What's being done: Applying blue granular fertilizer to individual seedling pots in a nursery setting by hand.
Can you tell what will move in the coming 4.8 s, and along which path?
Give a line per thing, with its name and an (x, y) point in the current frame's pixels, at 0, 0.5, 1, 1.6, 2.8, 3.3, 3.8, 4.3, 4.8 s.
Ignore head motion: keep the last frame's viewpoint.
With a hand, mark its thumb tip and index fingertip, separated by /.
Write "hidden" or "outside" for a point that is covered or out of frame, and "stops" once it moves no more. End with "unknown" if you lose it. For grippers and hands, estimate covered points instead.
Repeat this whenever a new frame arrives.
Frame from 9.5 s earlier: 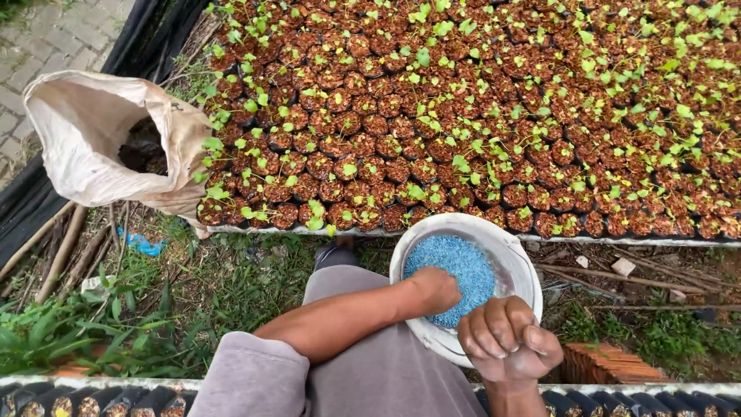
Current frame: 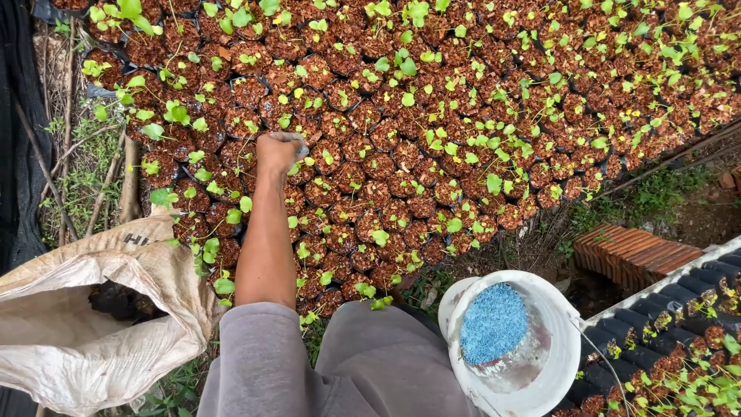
white plastic bucket of blue fertilizer: hidden hidden hidden (516, 348) (518, 355) (532, 344) (569, 356) (606, 358) (623, 353)
left hand: (300, 144)/(293, 139) (309, 151)/(305, 145) (308, 190)/(313, 185) (326, 187)/(331, 183) (364, 199)/(371, 195) (354, 221)/(358, 216) (379, 236)/(389, 238) (389, 255)/(391, 248) (399, 257)/(400, 252)

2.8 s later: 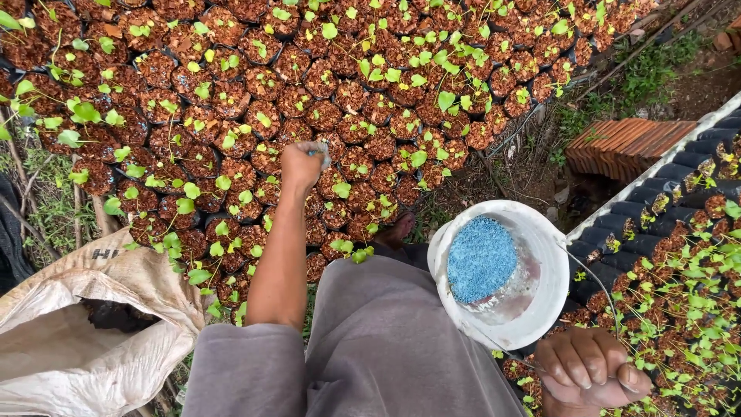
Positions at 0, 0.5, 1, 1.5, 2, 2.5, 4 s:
white plastic bucket of blue fertilizer: (500, 273) (509, 259) (553, 262) (591, 254) (609, 245) (614, 237) (576, 228)
left hand: (322, 158)/(328, 151) (319, 183)/(322, 176) (352, 193)/(362, 191) (364, 209)/(364, 201) (381, 208)/(382, 203) (385, 194)/(388, 191) (347, 153)/(347, 144)
right hand: (625, 368)/(611, 377) (636, 338)/(623, 342) (679, 322)/(660, 325) (714, 307)/(689, 307) (737, 302)/(711, 298) outside/(719, 283) (722, 285)/(700, 291)

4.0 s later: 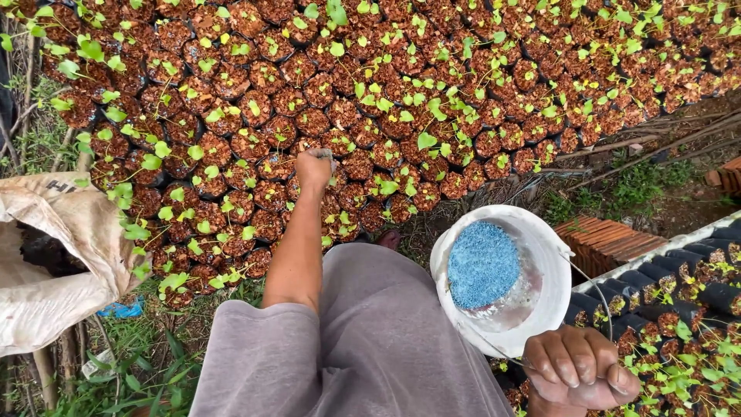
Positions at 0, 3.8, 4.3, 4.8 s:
white plastic bucket of blue fertilizer: (501, 280) hidden hidden (475, 238)
left hand: (328, 162)/(331, 154) (194, 22)/outside (177, 21)/(170, 1) (469, 265)/(464, 273)

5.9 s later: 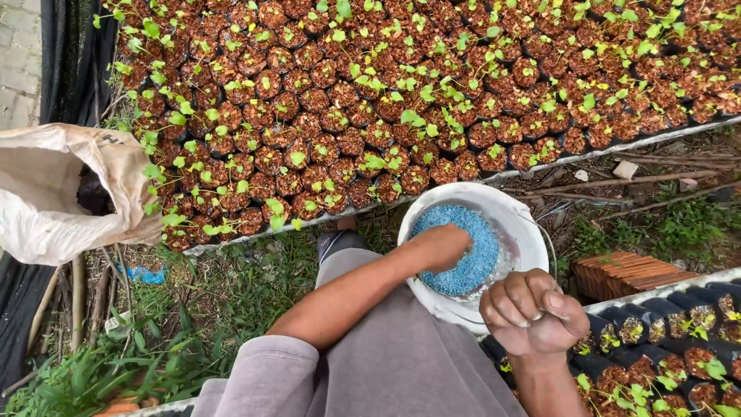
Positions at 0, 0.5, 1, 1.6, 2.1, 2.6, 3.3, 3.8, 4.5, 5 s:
white plastic bucket of blue fertilizer: (474, 255) (503, 273) (555, 275) (545, 310) (543, 306) (542, 307) (537, 293) (526, 282) (525, 266) (519, 261)
left hand: (439, 250)/(472, 253) (471, 230)/(485, 223) (357, 206)/(359, 203) (382, 208)/(382, 204) (408, 200)/(409, 198) (438, 192)/(439, 190) (414, 175)/(416, 169) (395, 176)/(397, 173) (365, 159)/(367, 153) (355, 157)/(358, 152)
right hand: (547, 297)/(548, 309) (601, 310)/(596, 325) (697, 352)/(679, 371) (654, 395)/(639, 416) (637, 398)/outside (635, 397)/outside (631, 379)/(615, 404) (619, 359)/(604, 384) (618, 335)/(607, 360) (609, 324)/(600, 351)

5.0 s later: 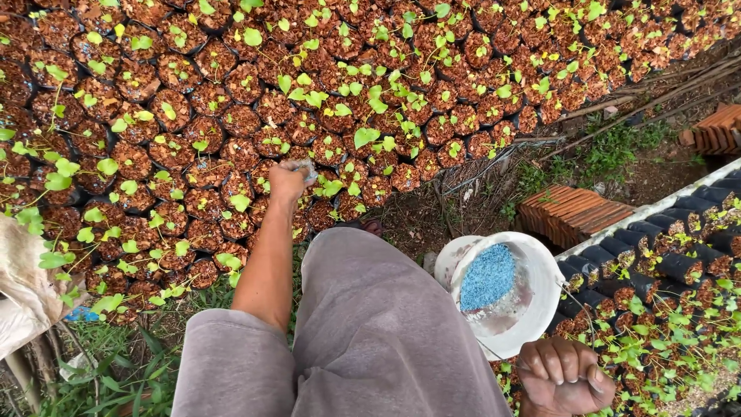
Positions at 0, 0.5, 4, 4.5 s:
left hand: (307, 171)/(308, 165) (303, 188)/(307, 182) (139, 19)/(135, 15) outside

